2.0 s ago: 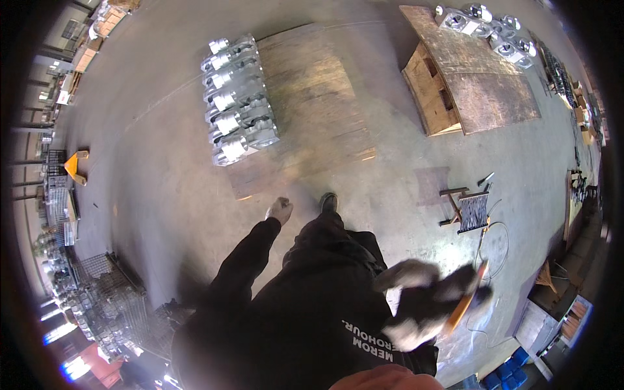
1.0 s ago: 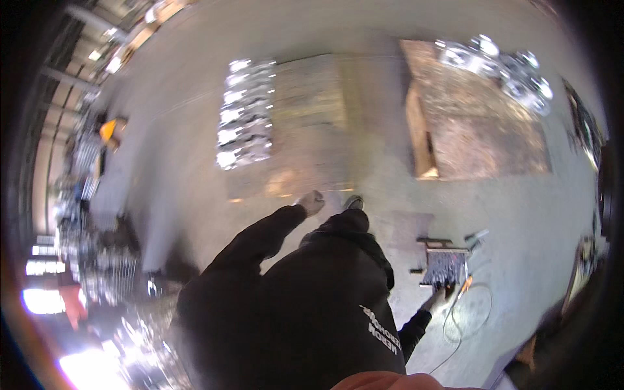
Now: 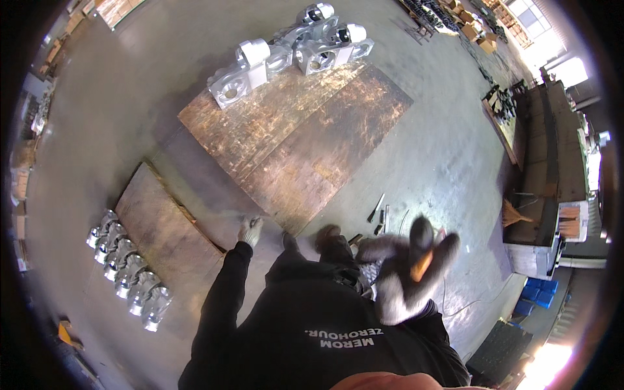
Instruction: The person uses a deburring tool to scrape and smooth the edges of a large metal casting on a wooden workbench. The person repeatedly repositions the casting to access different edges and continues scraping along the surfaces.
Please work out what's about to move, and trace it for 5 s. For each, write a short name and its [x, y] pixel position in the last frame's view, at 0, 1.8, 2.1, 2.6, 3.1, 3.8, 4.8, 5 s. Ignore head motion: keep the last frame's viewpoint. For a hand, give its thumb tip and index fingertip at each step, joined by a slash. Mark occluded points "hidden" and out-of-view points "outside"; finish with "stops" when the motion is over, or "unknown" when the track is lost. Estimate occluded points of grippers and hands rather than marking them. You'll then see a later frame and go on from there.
large silver metal casting: [251, 74] [259, 78] [273, 103] [317, 136] [304, 153] [303, 182] [277, 178] [276, 181]
left hand: [259, 221]/[257, 223] [287, 204]/[267, 223] [286, 204]/[267, 223] [266, 207]/[256, 217] [316, 215]/[298, 214] [311, 215]/[293, 228] [257, 174]/[241, 172] [250, 179]/[244, 176]
right hand: [382, 280]/[442, 235] [233, 100]/[233, 99] [275, 119]/[269, 119] [338, 155]/[338, 152] [320, 183]/[328, 169] [343, 211]/[337, 197] [363, 225]/[367, 225] [364, 218]/[370, 218]

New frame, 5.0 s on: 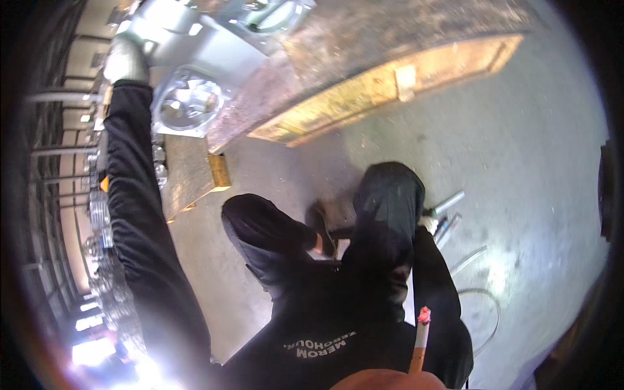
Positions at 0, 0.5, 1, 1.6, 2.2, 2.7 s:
large silver metal casting: [205, 54] [221, 42] [207, 47] [195, 58] [209, 57] [209, 58]
hand file (deburring tool): [442, 207] [451, 203] [508, 171] [259, 49] [239, 63] [249, 43]
left hand: [143, 43]/[128, 39] [136, 26]/[169, 27] [152, 20]/[172, 22] [150, 4]/[153, 8] outside/[198, 1] outside/[216, 4]
right hand: [419, 212]/[429, 220] [434, 218]/[443, 214] [494, 193]/[507, 181] [298, 86]/[292, 54] [262, 89]/[256, 43] [277, 67]/[272, 31]

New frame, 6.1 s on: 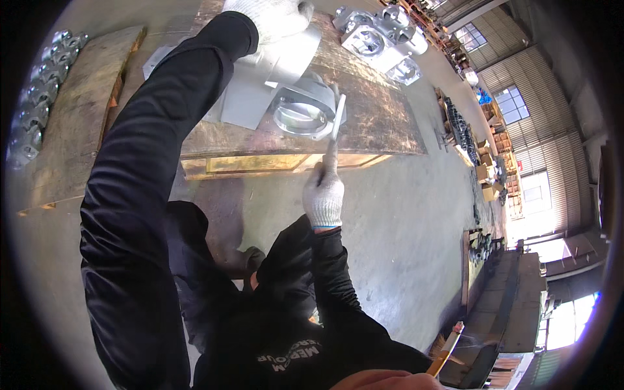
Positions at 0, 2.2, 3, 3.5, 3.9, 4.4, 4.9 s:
hand file (deburring tool): [336, 125] [341, 105] [337, 89] [346, 151] [352, 167] [357, 167] [360, 161]
right hand: [321, 151]/[341, 127] [341, 132]/[341, 117] [341, 116]/[341, 100] [342, 180]/[347, 166] [347, 192]/[352, 178] [349, 198]/[357, 184] [351, 190]/[360, 174]

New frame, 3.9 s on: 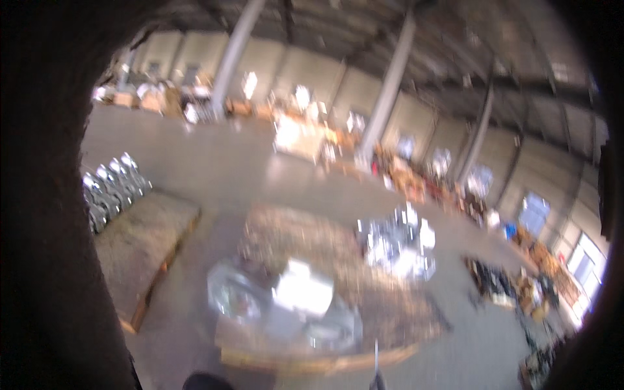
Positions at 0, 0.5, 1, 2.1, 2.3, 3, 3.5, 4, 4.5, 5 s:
hand file (deburring tool): [377, 363] [381, 362] [383, 357] [321, 314] [313, 316] [316, 317] [316, 317] [317, 311] stops
left hand: [302, 369]/[312, 340] [285, 346]/[296, 317] [292, 332]/[316, 289] [294, 245]/[285, 239] [292, 247]/[284, 243] stops
right hand: [373, 382]/[378, 371] [375, 386]/[382, 375] [376, 380]/[384, 367] [309, 351]/[316, 334] [283, 347]/[294, 335] [307, 325]/[302, 322] [316, 326]/[309, 329] [316, 329]/[309, 333] [317, 327]/[309, 332] [324, 322]/[316, 316]

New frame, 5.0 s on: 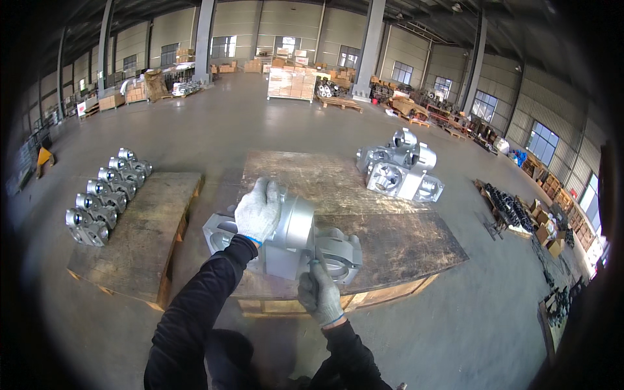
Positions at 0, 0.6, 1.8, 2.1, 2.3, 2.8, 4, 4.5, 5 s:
hand file (deburring tool): [314, 244] [311, 248] [317, 206] [316, 200] [322, 212] [313, 194] [313, 202] [309, 203] [310, 217]
right hand: [317, 256]/[310, 251] [315, 260]/[309, 260] [338, 239]/[332, 226] [334, 233]/[327, 218] [335, 241]/[332, 223] [329, 246]/[327, 226] [318, 247]/[321, 222] [312, 254]/[317, 228] [297, 269]/[309, 246]

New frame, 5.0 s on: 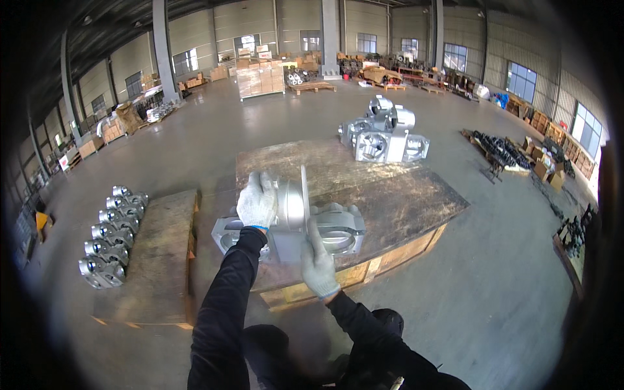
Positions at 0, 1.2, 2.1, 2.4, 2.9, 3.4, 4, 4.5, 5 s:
hand file (deburring tool): [305, 197] [309, 206] [312, 201] [314, 205] [305, 242] [311, 215] [308, 184] [314, 192] [309, 192]
left hand: [265, 174]/[259, 174] [296, 193]/[294, 181] [297, 192]/[296, 180] [298, 189]/[295, 181] [328, 191]/[315, 190] [271, 175]/[262, 172] [275, 176]/[269, 177] [278, 174]/[272, 173] [277, 174]/[270, 171]
right hand: [306, 248]/[311, 223] [292, 246]/[304, 228] [293, 249]/[304, 232] [297, 246]/[305, 228] [306, 237]/[302, 230] [316, 230]/[310, 236] [326, 216]/[319, 210] [332, 227]/[324, 206] [320, 245]/[321, 219]

